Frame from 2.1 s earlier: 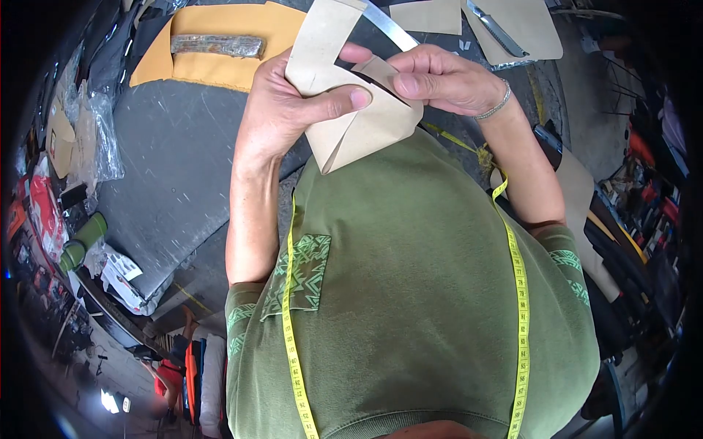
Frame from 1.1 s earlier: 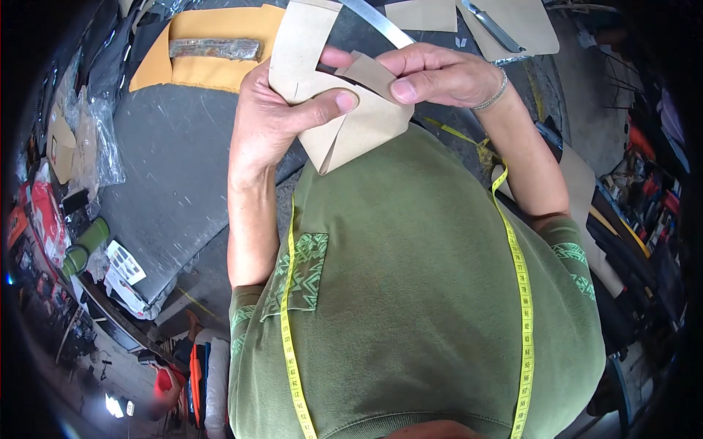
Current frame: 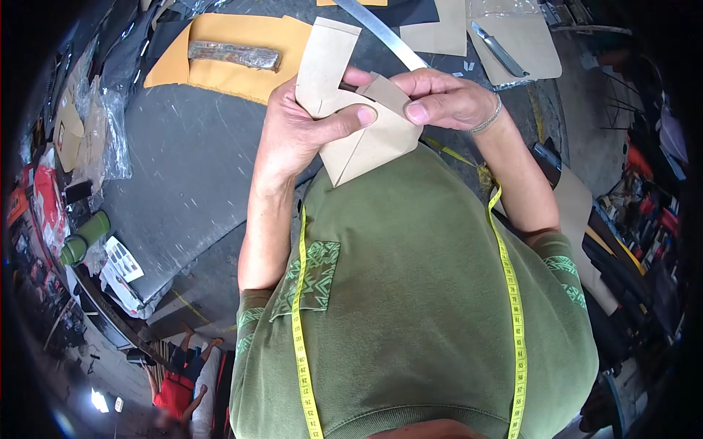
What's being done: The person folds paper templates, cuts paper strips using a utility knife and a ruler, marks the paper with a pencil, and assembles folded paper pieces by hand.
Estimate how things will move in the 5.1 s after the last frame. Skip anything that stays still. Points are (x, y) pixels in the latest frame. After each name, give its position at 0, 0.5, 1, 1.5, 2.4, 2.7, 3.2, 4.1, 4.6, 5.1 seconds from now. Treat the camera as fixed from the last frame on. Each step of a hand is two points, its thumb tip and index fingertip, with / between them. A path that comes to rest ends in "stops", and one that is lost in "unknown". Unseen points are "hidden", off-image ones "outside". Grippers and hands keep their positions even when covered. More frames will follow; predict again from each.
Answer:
left hand: (372, 117)/(364, 79) (365, 112)/(356, 78) (365, 113)/(354, 77) (361, 112)/(350, 75) stops
right hand: (415, 112)/(361, 109) (399, 103)/(352, 101) (398, 102)/(355, 103) (399, 106)/(349, 105) stops

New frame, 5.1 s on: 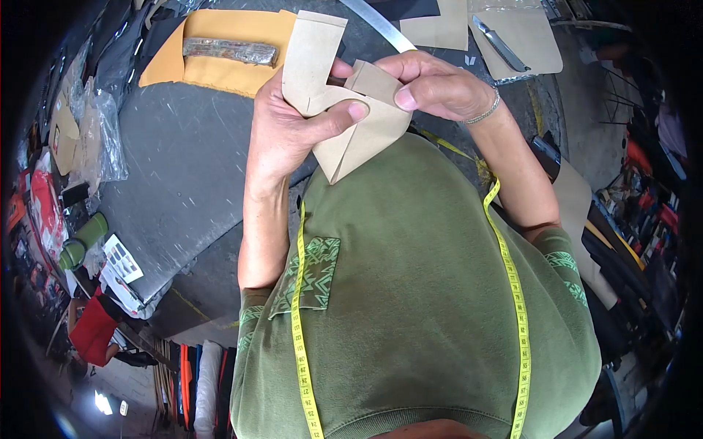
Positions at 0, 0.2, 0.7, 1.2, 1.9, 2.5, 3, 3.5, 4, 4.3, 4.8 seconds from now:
long tan paper template strip: (350, 125) (351, 125) (350, 123) (352, 123) (349, 117) (349, 114) (345, 124) (349, 105) (351, 107) (354, 108) (348, 94)
left hand: (365, 110)/(347, 71) (364, 110)/(345, 72) (362, 108)/(344, 71) (363, 105)/(343, 72) (358, 93)/(336, 61) (351, 92)/(329, 63) (328, 91)/(316, 66) (340, 65)/(327, 50) (348, 68)/(321, 45) (347, 66)/(320, 44) (338, 57)/(308, 25)

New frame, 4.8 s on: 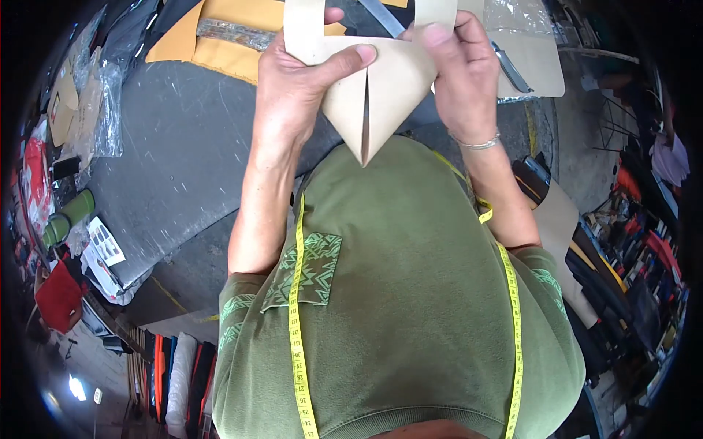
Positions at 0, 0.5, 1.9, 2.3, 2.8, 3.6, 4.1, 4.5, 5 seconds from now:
long tan paper template strip: (370, 92) (372, 100) (376, 116) stops
green pencil: hidden hidden (459, 68) (459, 68) (459, 68) (459, 68) (455, 84) (487, 64) (499, 86)
left hand: (367, 55)/(340, 20) (383, 74)/(369, 27) (384, 94)/(379, 63) (385, 95)/(380, 64) (389, 97)/(384, 65) (379, 106)/(375, 78) (387, 110)/(384, 82) (385, 107)/(384, 79) (392, 101)/(392, 70)
right hand: (418, 33)/(422, 23) (423, 39)/(384, 36) (424, 108)/(417, 70) (422, 107)/(415, 75) (423, 105)/(414, 79) (468, 64)/(465, 52) (456, 95)/(462, 88) (485, 87)/(492, 84) (415, 102)/(432, 70)

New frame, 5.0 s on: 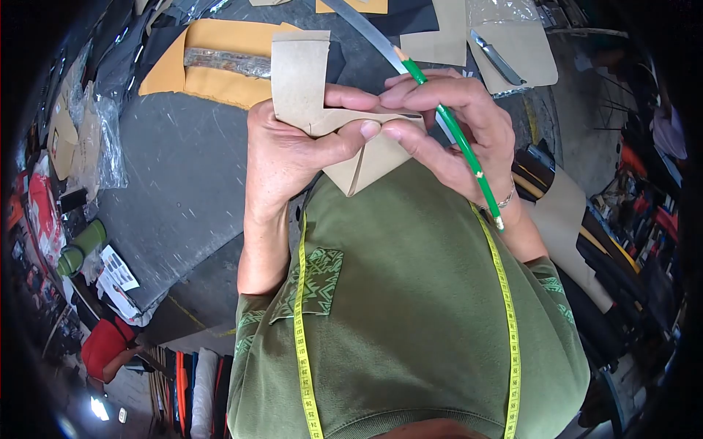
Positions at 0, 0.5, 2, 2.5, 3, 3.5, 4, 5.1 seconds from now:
long tan paper template strip: (356, 147) (359, 143) (353, 129) (355, 130) (357, 129) (371, 124) (368, 124) (366, 119)
green pencil: (454, 130) (462, 120) (514, 97) (520, 98) (528, 108) (486, 109) (474, 128) (464, 116)
left hand: (372, 128)/(367, 97) (373, 127)/(366, 100) (377, 131)/(375, 105) (377, 132)/(372, 108) (382, 142)/(362, 116) (370, 127)/(358, 106) (367, 133)/(354, 108) (369, 129)/(348, 102)
right hand: (393, 128)/(404, 95) (422, 116)/(419, 78) (425, 115)/(426, 94) (436, 116)/(436, 98) (452, 121)/(452, 93) (412, 92)/(414, 57) (396, 119)/(396, 80) (401, 115)/(395, 83)

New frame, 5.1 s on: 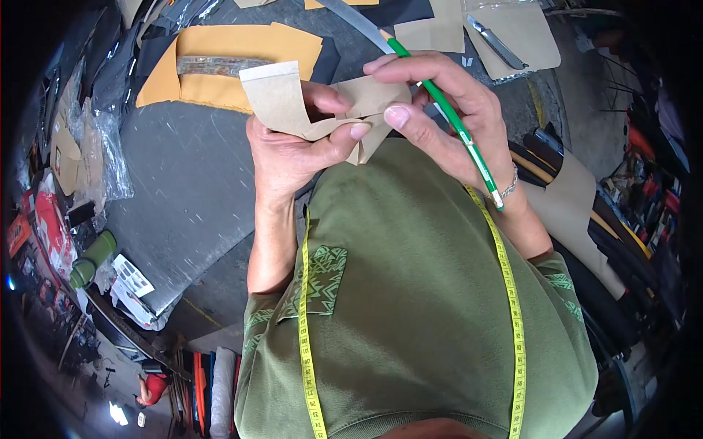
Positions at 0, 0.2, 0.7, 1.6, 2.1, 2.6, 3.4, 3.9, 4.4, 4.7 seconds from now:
long tan paper template strip: (357, 119) (355, 120) (350, 122) (339, 116) (338, 115) (343, 111) (348, 112) (333, 103) (327, 102) (347, 135)
green pencil: (450, 114) (449, 116) (494, 129) hidden hidden hidden hidden (371, 331) (394, 57) (426, 46)
left hand: (361, 128)/(336, 102) (362, 128)/(335, 102) (353, 127)/(328, 105) (316, 107)/(286, 88) (325, 103)/(298, 84) (323, 96)/(296, 77) (305, 96)/(279, 78) (302, 93)/(276, 77) (308, 78)/(289, 52) (282, 73)/(286, 64)
right hand: (393, 112)/(383, 78) (393, 115)/(383, 86) (447, 129)/(416, 99) (450, 366)/(417, 385) (474, 363)/(434, 387) (361, 373)/(311, 390) (335, 381)/(296, 400) (333, 349)/(268, 368) (375, 75)/(368, 82) (398, 66)/(381, 71)

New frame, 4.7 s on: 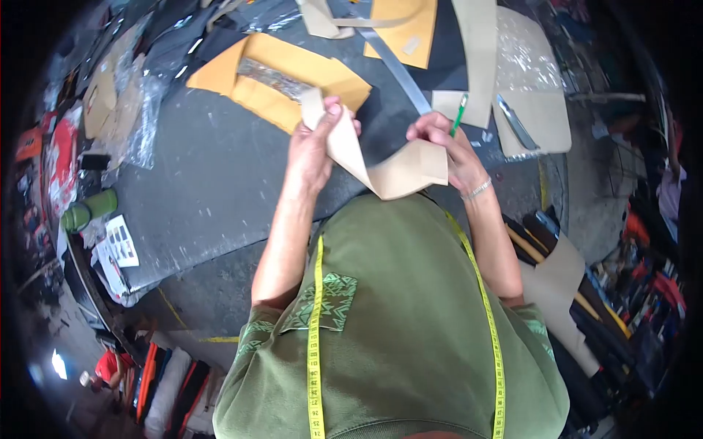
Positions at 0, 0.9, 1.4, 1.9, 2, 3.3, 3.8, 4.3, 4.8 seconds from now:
long tan paper template strip: (376, 178) (262, 186) (255, 158) (422, 146) (459, 152) (539, 138) (540, 118) (535, 104) (535, 105)
green pencil: (458, 119) (337, 124) (378, 124) (507, 191) (529, 197) (577, 142) (575, 123) (571, 106) (572, 111)
left hand: (338, 108)/(341, 102) (207, 199)/(212, 186) (213, 182)/(214, 177) (329, 135)/(321, 129) (376, 134)/(365, 128) (504, 136)/(491, 131) (514, 117)/(502, 110) (506, 103)/(493, 98) (500, 100)/(490, 95)
right hand: (432, 131)/(417, 131) (308, 132)/(309, 126) (341, 116)/(341, 115) (497, 160)/(500, 166) (520, 171)/(522, 175) (565, 136)/(563, 141) (565, 121)/(566, 128) (562, 107)/(563, 116) (562, 108)/(561, 117)

